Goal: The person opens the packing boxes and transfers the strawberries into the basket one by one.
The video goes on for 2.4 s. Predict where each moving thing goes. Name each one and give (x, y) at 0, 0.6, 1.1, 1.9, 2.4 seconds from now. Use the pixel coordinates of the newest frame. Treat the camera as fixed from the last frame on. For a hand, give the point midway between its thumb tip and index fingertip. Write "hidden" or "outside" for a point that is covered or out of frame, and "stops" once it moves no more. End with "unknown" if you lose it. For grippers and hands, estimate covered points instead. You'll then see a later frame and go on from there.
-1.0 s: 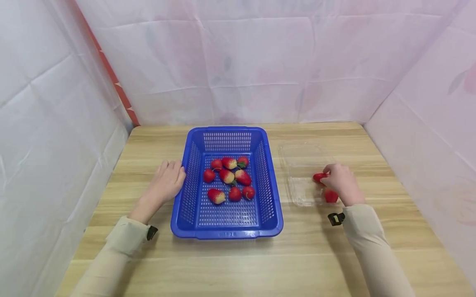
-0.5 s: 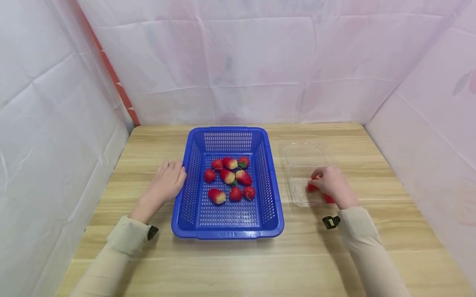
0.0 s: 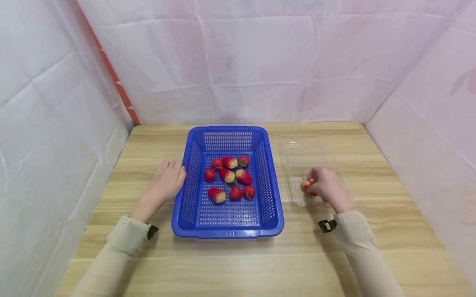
red and yellow strawberry: (309, 186) (306, 185) (305, 181) (280, 168) (247, 163)
right hand: (319, 187) (314, 189) (315, 186) (288, 172) (256, 166)

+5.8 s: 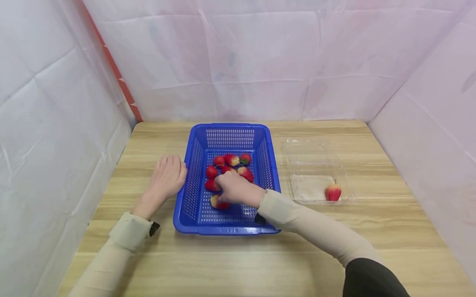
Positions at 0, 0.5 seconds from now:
right hand: (223, 200) (227, 185)

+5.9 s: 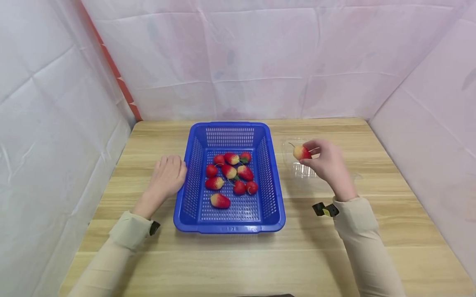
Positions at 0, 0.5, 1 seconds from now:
red and yellow strawberry: (302, 153) (280, 149) (258, 152)
right hand: (312, 155) (290, 151) (265, 154)

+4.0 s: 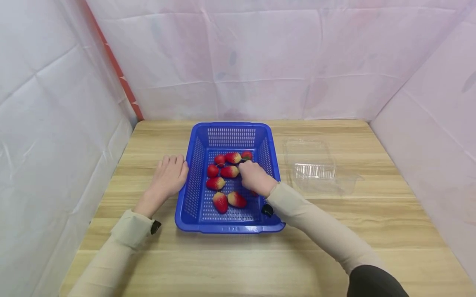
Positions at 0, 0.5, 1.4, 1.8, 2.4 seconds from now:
right hand: (250, 178) (238, 186) (272, 160) (282, 171) (296, 169)

